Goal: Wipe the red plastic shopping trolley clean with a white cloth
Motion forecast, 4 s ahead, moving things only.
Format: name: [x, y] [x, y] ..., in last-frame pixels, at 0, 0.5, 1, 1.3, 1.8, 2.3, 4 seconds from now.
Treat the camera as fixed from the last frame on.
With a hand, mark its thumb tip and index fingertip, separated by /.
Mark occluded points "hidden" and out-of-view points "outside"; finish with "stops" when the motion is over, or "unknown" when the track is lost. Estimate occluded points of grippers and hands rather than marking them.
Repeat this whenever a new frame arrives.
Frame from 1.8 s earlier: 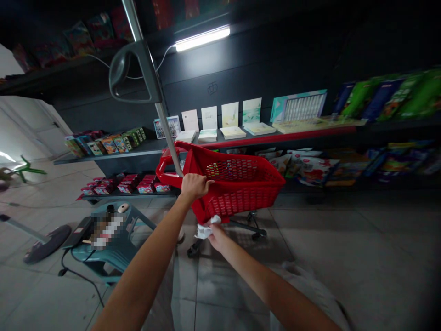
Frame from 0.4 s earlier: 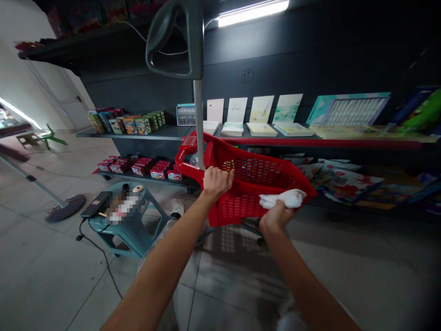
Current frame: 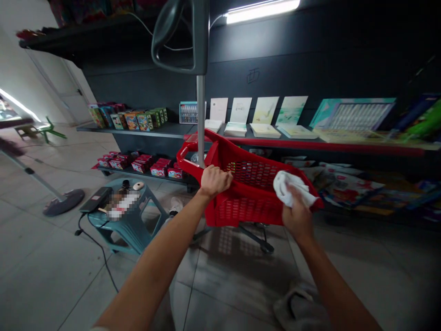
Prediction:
red plastic shopping trolley: [248, 187] [255, 189] [256, 193] [251, 194] [251, 196] [255, 199] [254, 198]
white cloth: [291, 188] [292, 203] [287, 210] [282, 223] [335, 202] [313, 236] [234, 229]
left hand: [230, 173]/[224, 179] [225, 171]/[225, 171] [217, 167]/[216, 155] [208, 162]/[193, 151] [216, 172]/[193, 166] [216, 168]/[197, 161] [221, 181]/[220, 162]
right hand: [285, 202]/[285, 186] [294, 210]/[289, 200] [290, 215]/[280, 206] [287, 223]/[288, 232] [340, 219]/[327, 197] [316, 242]/[308, 244] [239, 236]/[240, 244]

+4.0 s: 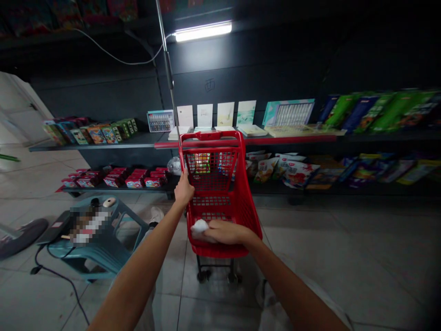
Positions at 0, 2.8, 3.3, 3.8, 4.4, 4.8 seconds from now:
red plastic shopping trolley: [217, 196] [211, 188] [208, 190] [208, 191] [208, 193] [209, 196]
white cloth: [201, 227] [265, 225] [247, 220] [249, 202] [246, 186] [244, 183]
right hand: [205, 233]/[208, 241] [277, 220]/[272, 218] [243, 223]/[242, 232] [248, 210]/[242, 213] [245, 192]/[239, 190] [242, 190]/[237, 194]

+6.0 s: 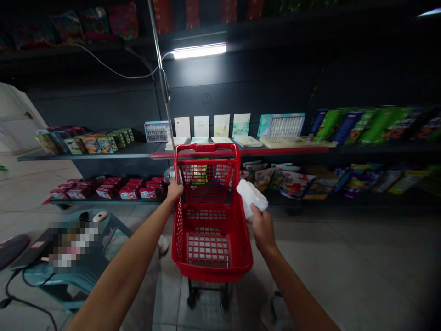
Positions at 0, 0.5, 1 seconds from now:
white cloth: [251, 199] [228, 179] hidden
right hand: [251, 204]/[245, 205] [228, 173]/[223, 173] unknown

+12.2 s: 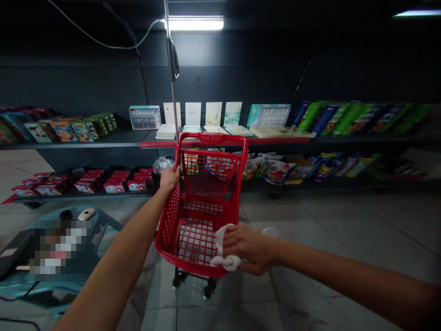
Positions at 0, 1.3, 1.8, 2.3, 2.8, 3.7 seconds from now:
red plastic shopping trolley: [203, 206] [216, 204] [224, 196] [222, 193] [218, 191] [233, 185]
white cloth: [225, 250] [237, 242] [221, 236] [235, 205] [246, 182] [255, 183]
left hand: [180, 167]/[179, 172] [215, 245]/[210, 256] [199, 226]/[193, 237] [184, 215]/[181, 226] [172, 206]/[175, 213] [187, 197]/[189, 201]
right hand: [235, 268]/[229, 266] [235, 256]/[237, 259] [226, 253]/[214, 245] unknown

